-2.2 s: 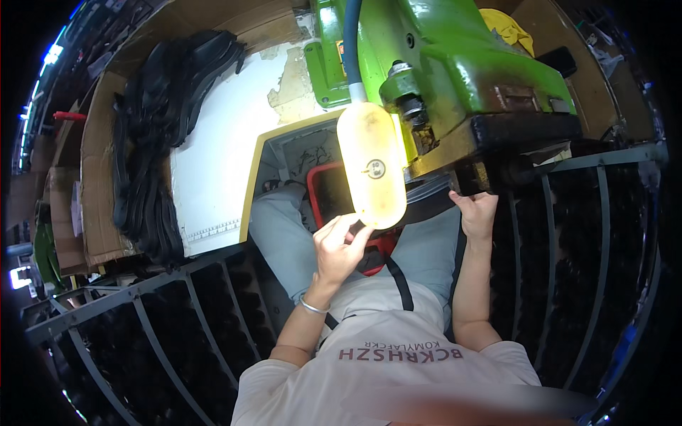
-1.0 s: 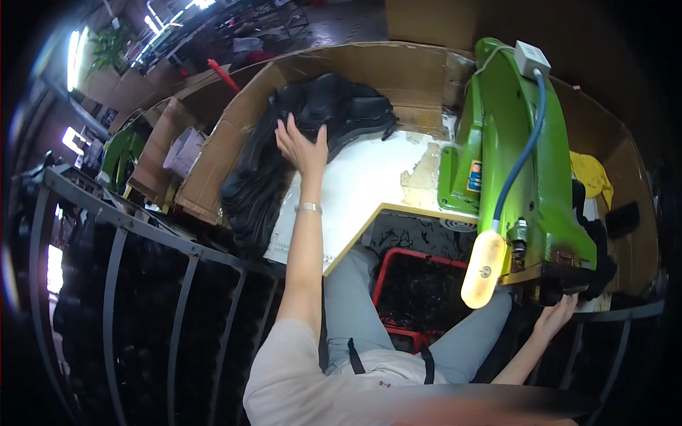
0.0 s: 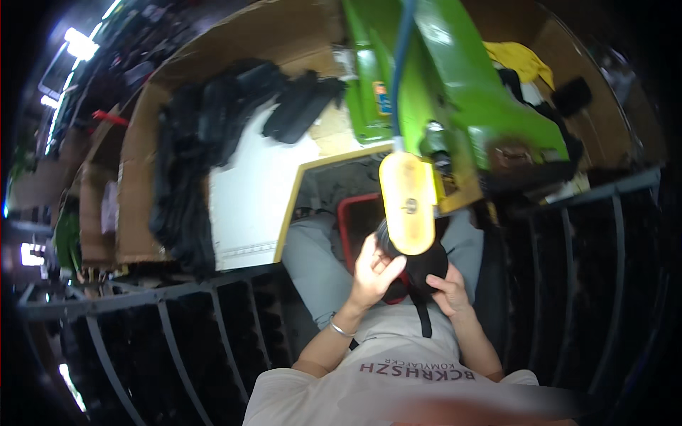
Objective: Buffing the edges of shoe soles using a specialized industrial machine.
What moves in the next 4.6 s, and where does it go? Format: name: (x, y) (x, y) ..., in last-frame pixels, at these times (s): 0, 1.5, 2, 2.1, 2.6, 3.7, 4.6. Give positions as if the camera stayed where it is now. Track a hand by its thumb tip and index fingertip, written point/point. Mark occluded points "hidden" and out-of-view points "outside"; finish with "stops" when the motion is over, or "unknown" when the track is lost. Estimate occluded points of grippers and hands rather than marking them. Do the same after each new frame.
black rubber shoe sole: (419, 261) (429, 246) (423, 263) (423, 261) (462, 259) (431, 255) (568, 195)
left hand: (402, 265)/(394, 233) (412, 263)/(414, 246) (415, 241)/(414, 234) (419, 238)/(416, 231) (426, 246)/(424, 232) (413, 287)/(402, 285) (296, 129)/(278, 116)
right hand: (428, 281)/(428, 255) (438, 231)/(447, 208) (441, 231)/(447, 221) (439, 233)/(445, 221) (492, 269)/(495, 254) (436, 241)/(452, 210) (595, 226)/(603, 214)

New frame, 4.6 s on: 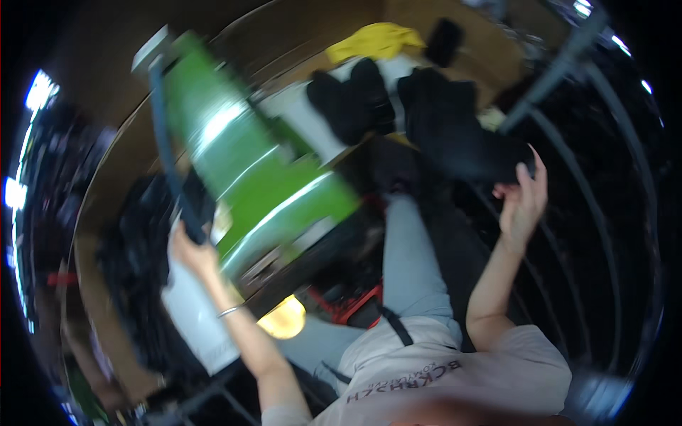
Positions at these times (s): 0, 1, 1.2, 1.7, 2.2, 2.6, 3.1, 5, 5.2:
black rubber shoe sole: (195, 211) (351, 315) (367, 300) (389, 281) (344, 290) (354, 301) (387, 272) hidden hidden
black rubber shoe sole: (207, 213) (207, 213) (207, 213) (207, 213) (207, 213) (207, 213) (207, 213) (239, 238) (294, 293)
left hand: (204, 227)/(184, 223) (317, 289)/(310, 278) (364, 284)/(358, 270) (357, 272)/(350, 264) (313, 308)/(302, 296) (356, 275)/(348, 263) (354, 273)/(348, 268) (248, 265)/(229, 257) (293, 309)/(277, 302)
right hand: (523, 165)/(527, 146) (434, 211)/(441, 173) (392, 320)/(383, 300) (425, 285)/(420, 258) (386, 258)/(382, 230) (361, 278)/(359, 258) (436, 233)/(435, 219) (424, 177)/(431, 166) (366, 266)/(368, 238)

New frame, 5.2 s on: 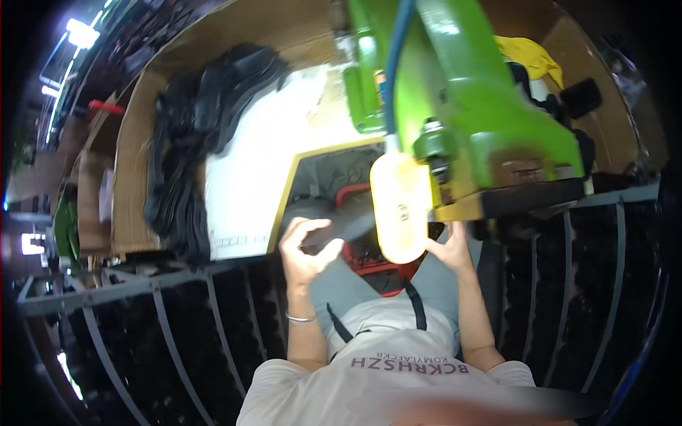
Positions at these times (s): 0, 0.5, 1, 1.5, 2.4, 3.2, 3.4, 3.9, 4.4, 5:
black rubber shoe sole: (350, 226) (430, 258) (457, 252) (401, 243) (454, 252) (455, 248) (440, 244) (393, 252) (491, 227) (570, 122)
left hand: (337, 241)/(325, 227) (431, 246)/(425, 238) (420, 236)/(416, 218) (365, 241)/(361, 227) (417, 235)/(413, 226) (419, 236)/(414, 221) (404, 243)/(398, 225) (358, 254)/(349, 250) (390, 260)/(389, 243) (410, 249)/(413, 246)
right hand: (421, 236)/(438, 210) (419, 294)/(418, 266) (487, 259)/(497, 233) (463, 223)/(469, 197) (477, 278)/(476, 266) (491, 249)/(490, 244) (494, 226)/(494, 220) (419, 232)/(434, 198) (535, 216)/(541, 201) (572, 127)/(572, 129)

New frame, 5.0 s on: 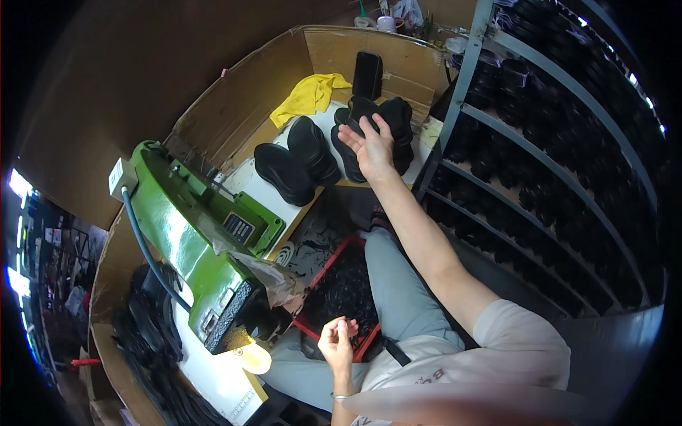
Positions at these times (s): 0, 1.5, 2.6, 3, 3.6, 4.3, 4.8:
black rubber shoe sole: hidden (341, 342) (360, 291) (325, 314) (342, 329) (339, 313) (333, 333)
left hand: (343, 321)/(344, 318) (321, 364)/(307, 348) (326, 314)/(321, 313) (294, 342)/(282, 333) (335, 324)/(328, 316) (316, 336)/(299, 328) (336, 353)/(325, 347)
right hand: (364, 118)/(374, 115) (359, 322)/(355, 316) (394, 269)/(381, 251) (347, 270)/(342, 255) (328, 310)/(322, 281) (360, 272)/(355, 260) (314, 320)/(307, 296)

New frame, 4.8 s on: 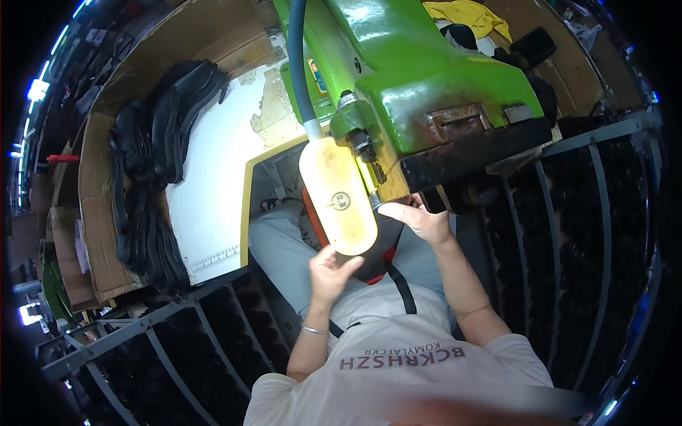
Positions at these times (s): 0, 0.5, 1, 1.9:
black rubber shoe sole: (382, 236) (490, 151) hidden hidden
black rubber shoe sole: hidden hidden (174, 125) (355, 238)
left hand: (361, 258)/(354, 244) (249, 164)/(238, 154) (194, 134)/(171, 120) (328, 244)/(307, 223)
right hand: (383, 211)/(390, 181) (535, 172)/(535, 155) (462, 82)/(456, 76) (384, 254)/(377, 235)

